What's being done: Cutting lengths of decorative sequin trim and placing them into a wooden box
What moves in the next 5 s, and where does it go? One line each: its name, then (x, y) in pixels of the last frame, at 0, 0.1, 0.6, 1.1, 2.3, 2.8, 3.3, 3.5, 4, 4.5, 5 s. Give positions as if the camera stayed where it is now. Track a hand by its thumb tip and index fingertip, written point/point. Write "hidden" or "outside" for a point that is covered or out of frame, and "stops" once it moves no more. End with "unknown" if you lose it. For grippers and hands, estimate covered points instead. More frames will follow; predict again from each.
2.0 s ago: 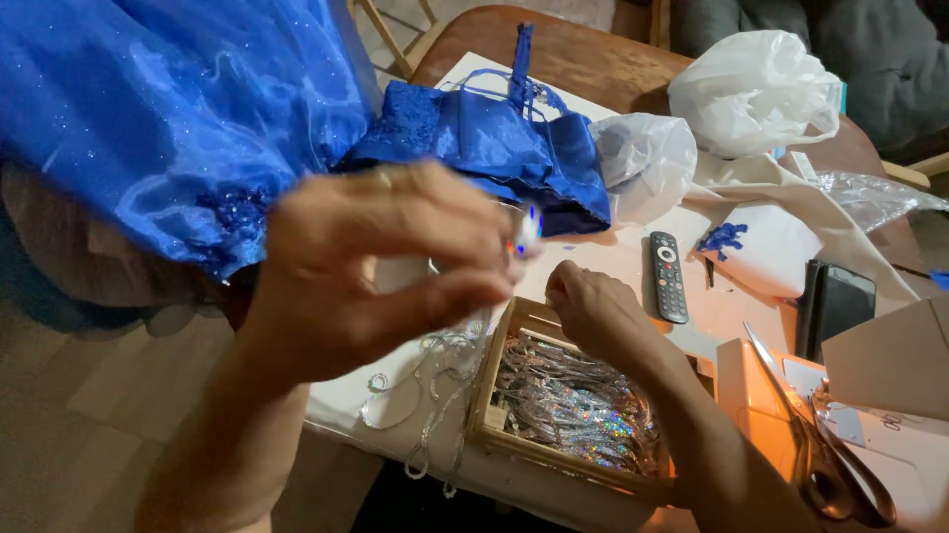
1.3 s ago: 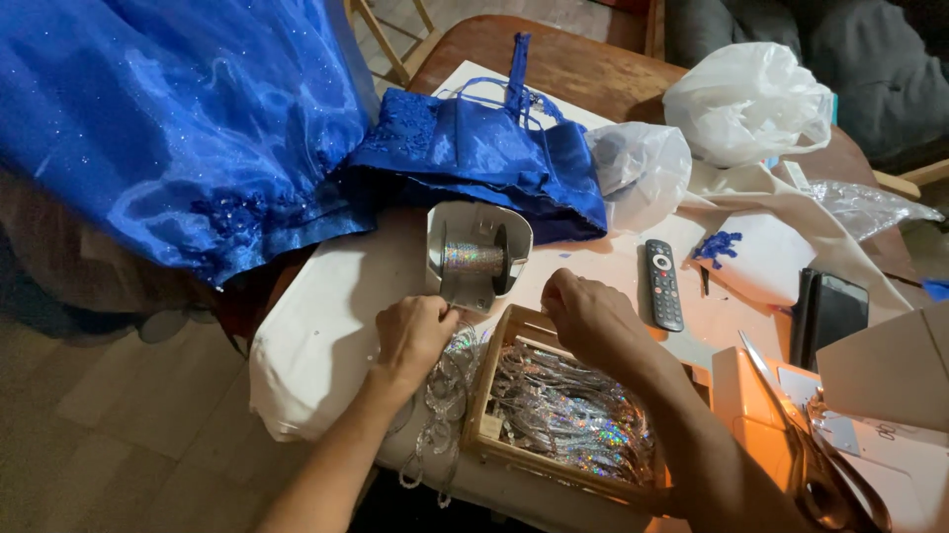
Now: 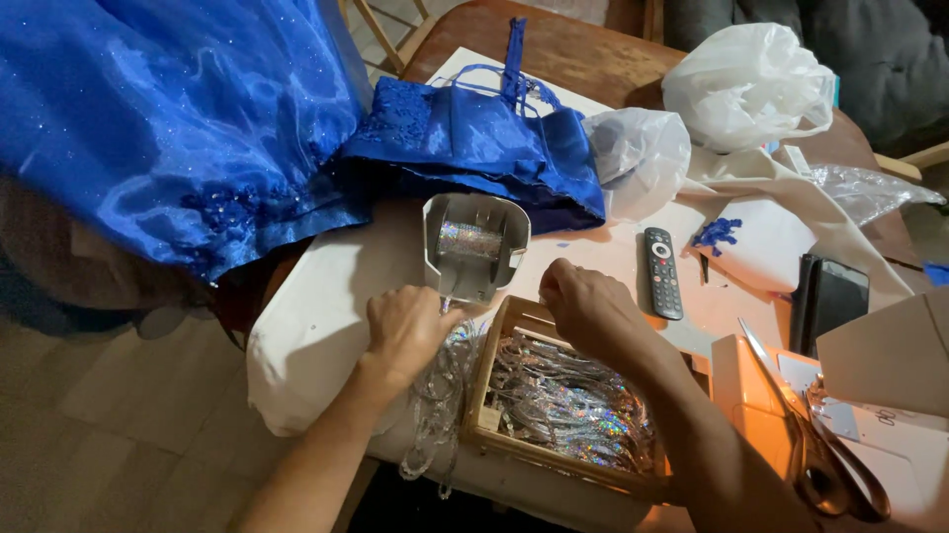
silver sequin trim strand: (442, 379) (442, 378) (446, 353) (446, 369) (445, 344) (438, 389) (438, 379) (442, 370) (435, 376) (436, 405) (439, 376)
black spool of sequin trim: (470, 240) (470, 240) (483, 249) (474, 233) (473, 243) (476, 241) (478, 238) (485, 254) (480, 241) (480, 241) (483, 258)
left hand: (460, 321)/(433, 325) (463, 317)/(439, 326) (510, 175)/(511, 194) (475, 272)/(463, 269) (551, 18)/(505, 91) (467, 321)/(449, 327) (483, 254)/(487, 257) (525, 180)/(533, 187) (443, 255)/(440, 258) (485, 326)/(475, 337) (542, 157)/(550, 175)

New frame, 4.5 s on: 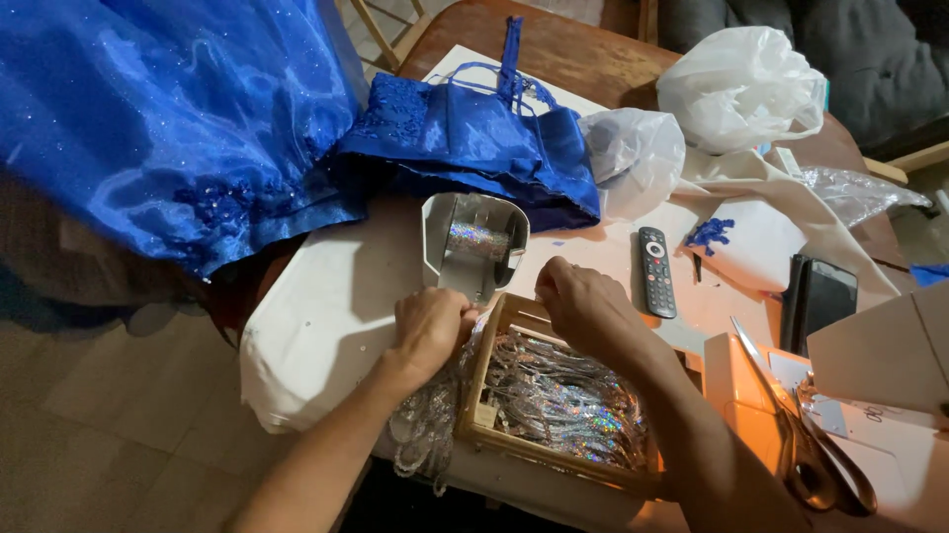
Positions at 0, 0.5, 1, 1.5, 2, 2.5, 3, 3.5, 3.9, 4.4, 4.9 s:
silver sequin trim strand: (430, 403) (436, 372) (430, 377) (429, 409) (430, 411) (430, 385) (431, 378) (426, 377) (428, 402) (427, 385) (419, 381)
left hand: (480, 324)/(469, 334) (539, 154)/(547, 172) (405, 251)/(396, 269) (464, 319)/(472, 323) (471, 313)/(469, 317) (454, 287)/(455, 290) (537, 152)/(548, 151) (386, 227)/(390, 228) (461, 324)/(457, 319) (485, 248)/(478, 258) (477, 21)/(480, 19)

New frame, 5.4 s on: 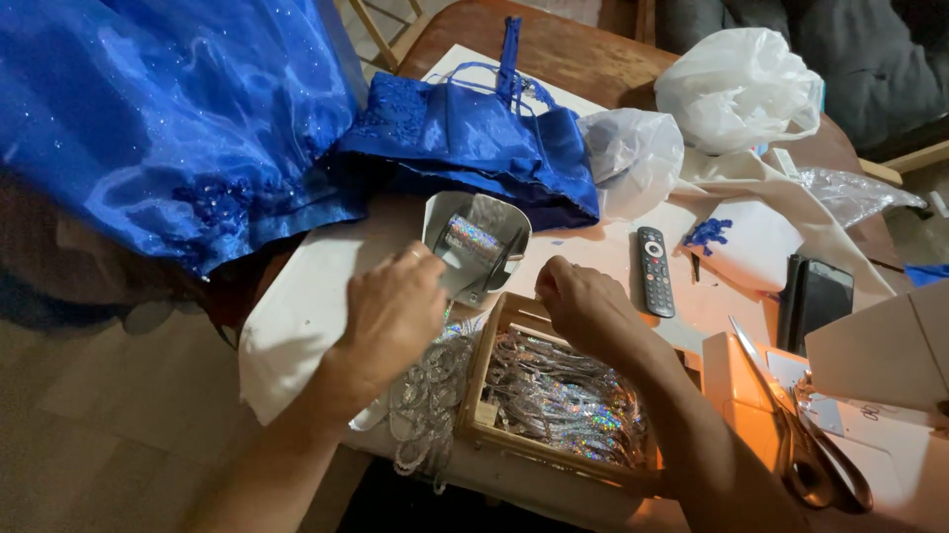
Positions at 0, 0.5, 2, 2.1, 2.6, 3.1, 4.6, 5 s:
left hand: (433, 294)/(435, 281) (484, 252)/(497, 221) (456, 300)/(455, 307) (456, 298)/(456, 307) (515, 155)/(509, 175) (416, 178)/(425, 186) (473, 60)/(472, 36) (421, 290)/(419, 283)
right hand: (537, 290)/(548, 291) (538, 286)/(549, 291) (530, 288)/(539, 284) (530, 286)/(536, 281) (515, 289)/(521, 290) (525, 285)/(529, 276) stops

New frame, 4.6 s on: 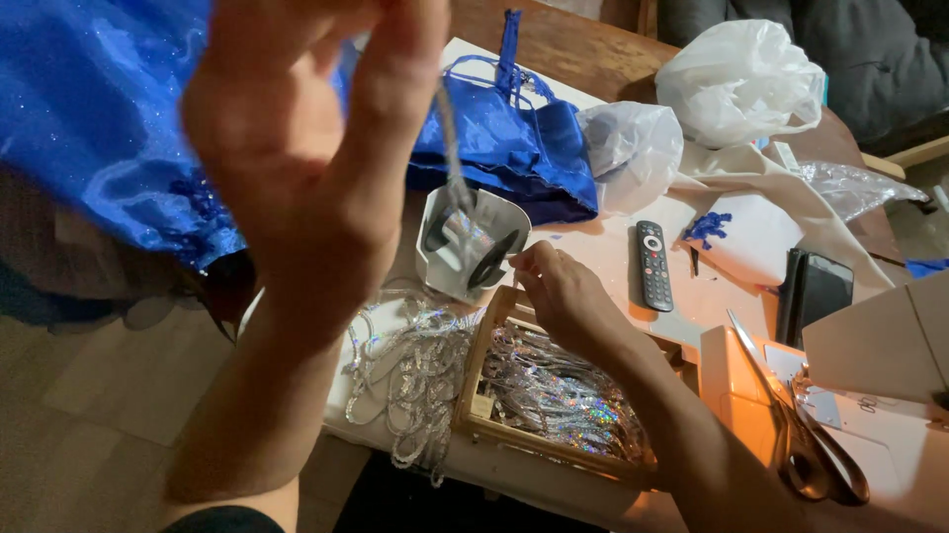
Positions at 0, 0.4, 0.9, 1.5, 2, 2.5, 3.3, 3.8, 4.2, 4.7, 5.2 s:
silver sequin trim strand: (415, 370) (421, 371) (423, 384) (416, 374) (418, 370) (420, 399) (414, 366) (417, 360) (420, 396) (419, 378) (421, 366)
left hand: (456, 42)/(454, 17) (417, 283)/(415, 276) (435, 301)/(434, 311) (489, 185)/(475, 193) (454, 100)/(449, 116) (453, 323)/(451, 322) (538, 140)/(539, 157) (433, 177)/(424, 200) (452, 324)/(442, 318) (470, 265)/(472, 274) (478, 5)/(474, 10)

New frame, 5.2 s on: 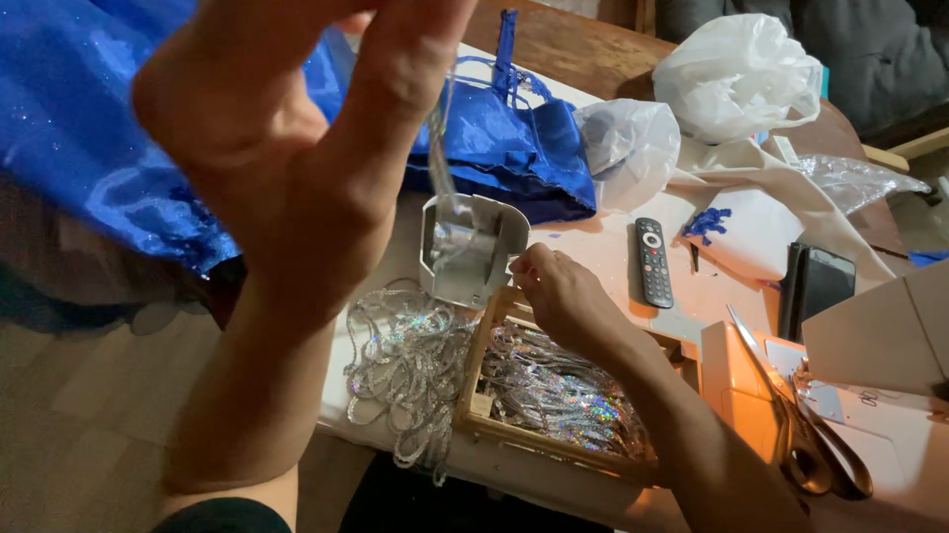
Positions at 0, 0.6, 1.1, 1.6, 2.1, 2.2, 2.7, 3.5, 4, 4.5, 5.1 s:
silver sequin trim strand: (409, 363) (424, 387) (418, 377) (401, 370) (410, 370) (413, 374) (418, 378) (402, 366) (404, 369) stops
black spool of sequin trim: (464, 238) (473, 244) (471, 256) (470, 250) (464, 244) (464, 244) (464, 244) (464, 247) (469, 247) (469, 250) (458, 246)
left hand: (454, 10)/(451, 15) (446, 317)/(421, 323) (457, 282)/(456, 291) (541, 94)/(535, 100) (425, 303)/(409, 305) (425, 317)/(410, 315) (454, 302)/(458, 305) (510, 58)/(523, 62) (425, 228)/(402, 224) (467, 224)/(471, 217) (454, 217)/(455, 219)
right hand: (519, 274)/(527, 277) (517, 281)/(517, 276) (519, 281)/(519, 274) (518, 275)/(525, 281) (516, 283)/(519, 276) (517, 283)/(518, 275) (518, 281)/(519, 274) (524, 272)/(522, 262) (524, 269)/(526, 267) (536, 265)/(540, 260) (527, 273)/(527, 271)

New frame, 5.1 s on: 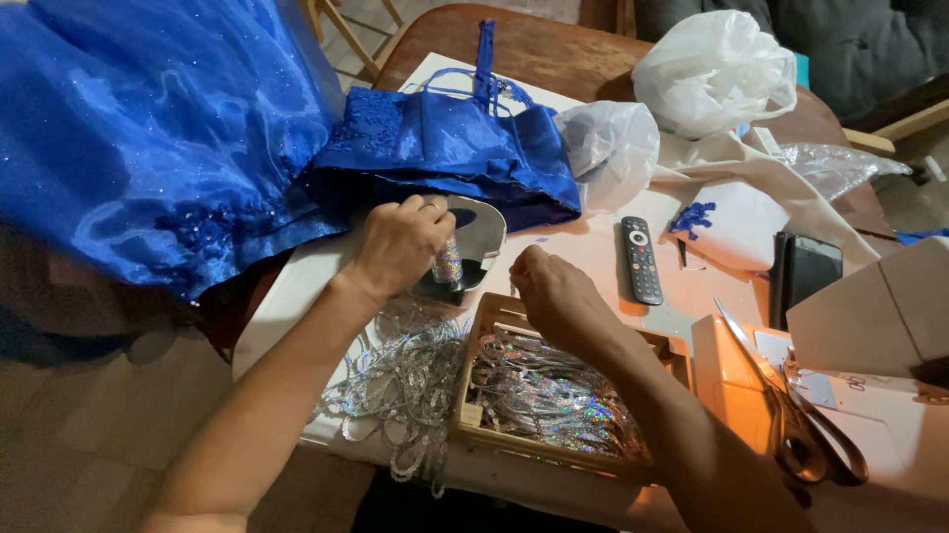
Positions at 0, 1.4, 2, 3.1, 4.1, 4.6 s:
silver sequin trim strand: (400, 378) (408, 373) (406, 375) (461, 375) (495, 348) (466, 355)
black spool of sequin trim: (446, 255) (446, 242) (463, 220) (447, 262) stops
left hand: (441, 226)/(442, 229) (457, 249)/(461, 261) (422, 209)/(402, 220) (514, 314)/(503, 242) (484, 353)/(493, 343) (470, 352)/(476, 347)
right hand: (516, 277)/(517, 276) (497, 283)/(494, 281) (494, 286)/(492, 283) (533, 259)/(531, 257) (699, 393)/(693, 390) (697, 394)/(694, 391)

